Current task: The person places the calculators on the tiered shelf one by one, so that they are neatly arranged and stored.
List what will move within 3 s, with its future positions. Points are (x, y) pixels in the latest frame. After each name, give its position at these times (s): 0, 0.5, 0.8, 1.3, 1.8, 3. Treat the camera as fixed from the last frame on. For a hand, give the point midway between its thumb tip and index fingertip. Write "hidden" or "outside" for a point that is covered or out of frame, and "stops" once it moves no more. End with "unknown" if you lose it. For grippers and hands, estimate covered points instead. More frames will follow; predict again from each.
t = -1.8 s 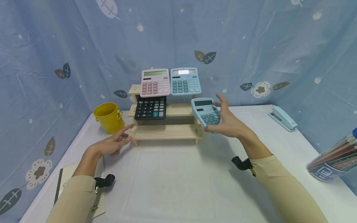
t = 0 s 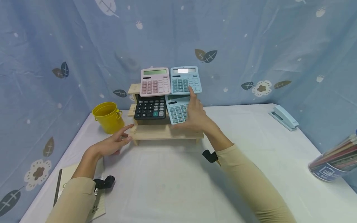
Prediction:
right hand: (181, 106) (180, 105) (180, 105) (190, 97) (202, 81) (192, 83)

